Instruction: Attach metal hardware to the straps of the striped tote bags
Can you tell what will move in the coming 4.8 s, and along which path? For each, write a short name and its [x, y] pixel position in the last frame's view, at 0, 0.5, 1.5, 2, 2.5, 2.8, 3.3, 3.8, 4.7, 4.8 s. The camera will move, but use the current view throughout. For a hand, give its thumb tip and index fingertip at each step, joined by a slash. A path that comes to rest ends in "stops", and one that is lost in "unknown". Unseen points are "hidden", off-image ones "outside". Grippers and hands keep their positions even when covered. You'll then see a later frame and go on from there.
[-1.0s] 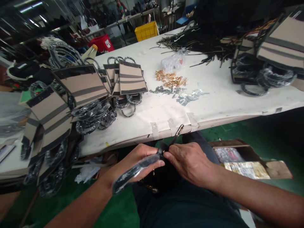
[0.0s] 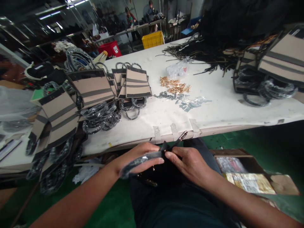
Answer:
striped tote bag panel with black handles: [159, 174] [148, 167] [155, 147] [140, 142] [163, 162] [186, 166] [186, 146] [183, 136] [194, 137] [195, 137]
small hand tool with metal tip: hidden hidden [186, 154] hidden hidden hidden hidden hidden [165, 127] [165, 129]
left hand: [165, 162]/[154, 165] [151, 156]/[144, 153] [135, 134]/[130, 124] [108, 134]/[117, 125] [112, 143]/[114, 125] [126, 147]/[118, 119] [160, 147]/[164, 147] [161, 138]/[165, 141] stops
right hand: [168, 154]/[177, 166] [165, 138]/[175, 154] [174, 122]/[177, 137] [157, 144]/[154, 129] [164, 140]/[156, 111] [203, 125]/[181, 85] [174, 128]/[163, 118] [164, 108]/[165, 107] [168, 115]/[173, 126] [170, 114]/[175, 125]

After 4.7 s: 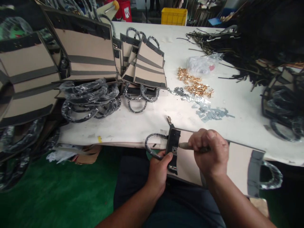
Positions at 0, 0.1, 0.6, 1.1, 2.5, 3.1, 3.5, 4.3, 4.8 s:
striped tote bag panel with black handles: [223, 167] [224, 168] [212, 162] [215, 166] [212, 172] [213, 168] [208, 167] [205, 170] [203, 167]
small hand tool with metal tip: [192, 147] [190, 149] [184, 147] [167, 147] [218, 150] [215, 152] [211, 150] hidden hidden
left hand: [174, 153]/[174, 153] [173, 153]/[174, 153] [173, 153]/[174, 154] [173, 157]/[173, 158] [166, 157]/[165, 155] [172, 153]/[173, 135] [169, 148]/[173, 133] [168, 150]/[172, 133] [169, 153]/[172, 133]
right hand: [205, 133]/[205, 149] [207, 131]/[208, 149] [168, 140]/[178, 155] [149, 143]/[164, 156] [183, 139]/[181, 137] [182, 144]/[178, 136] [178, 142]/[177, 137] [197, 127]/[194, 125] [210, 114]/[207, 115]

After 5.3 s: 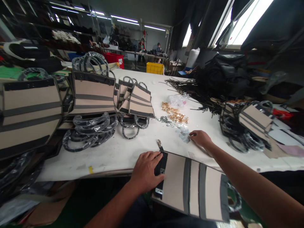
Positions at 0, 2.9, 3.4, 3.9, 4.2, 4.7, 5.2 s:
striped tote bag panel with black handles: [191, 187] hidden hidden [189, 168] [192, 183] [189, 181] [191, 188]
small hand tool with metal tip: hidden hidden hidden [199, 136] [193, 151] [179, 149] [178, 141]
small silver metal backing plate: [190, 136] hidden hidden [168, 150] [168, 152] [166, 155] hidden

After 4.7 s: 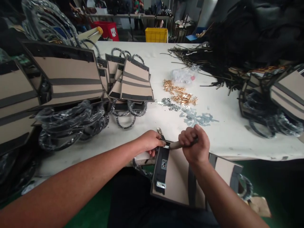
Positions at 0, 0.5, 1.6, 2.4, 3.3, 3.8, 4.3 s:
striped tote bag panel with black handles: [192, 177] [195, 186] [194, 184] [194, 182] [212, 204] [301, 166] outside
small hand tool with metal tip: [181, 144] [178, 138] [163, 137] [175, 142] hidden hidden hidden
small silver metal backing plate: [166, 146] hidden [167, 149] [165, 147] [187, 164] hidden hidden
left hand: [166, 144]/[162, 146] [166, 145]/[161, 148] [166, 143]/[161, 148] [164, 143]/[161, 147] [191, 163]/[181, 166] [178, 135]/[176, 122] [149, 122]/[147, 119]
right hand: [194, 125]/[195, 139] [162, 130]/[171, 146] [149, 132]/[159, 145] [167, 133]/[176, 146] [214, 172]/[205, 157] outside outside

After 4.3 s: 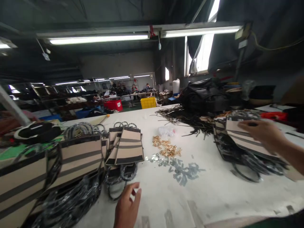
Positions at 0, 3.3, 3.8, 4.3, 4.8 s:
striped tote bag panel with black handles: [130, 146] outside outside outside outside
left hand: [139, 188]/[139, 184] outside [160, 213]/[160, 202] outside/[161, 225] outside/[162, 225]
right hand: [237, 125]/[241, 128] outside outside outside outside/[166, 215]

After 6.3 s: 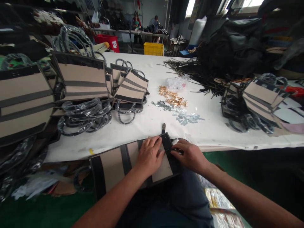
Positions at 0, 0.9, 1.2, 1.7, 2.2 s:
small hand tool with metal tip: [175, 141] [199, 154] [198, 155] hidden hidden
right hand: [172, 150]/[171, 148] [170, 152]/[173, 152] [170, 151]/[172, 153] [178, 129]/[178, 129] [186, 118]/[183, 118]

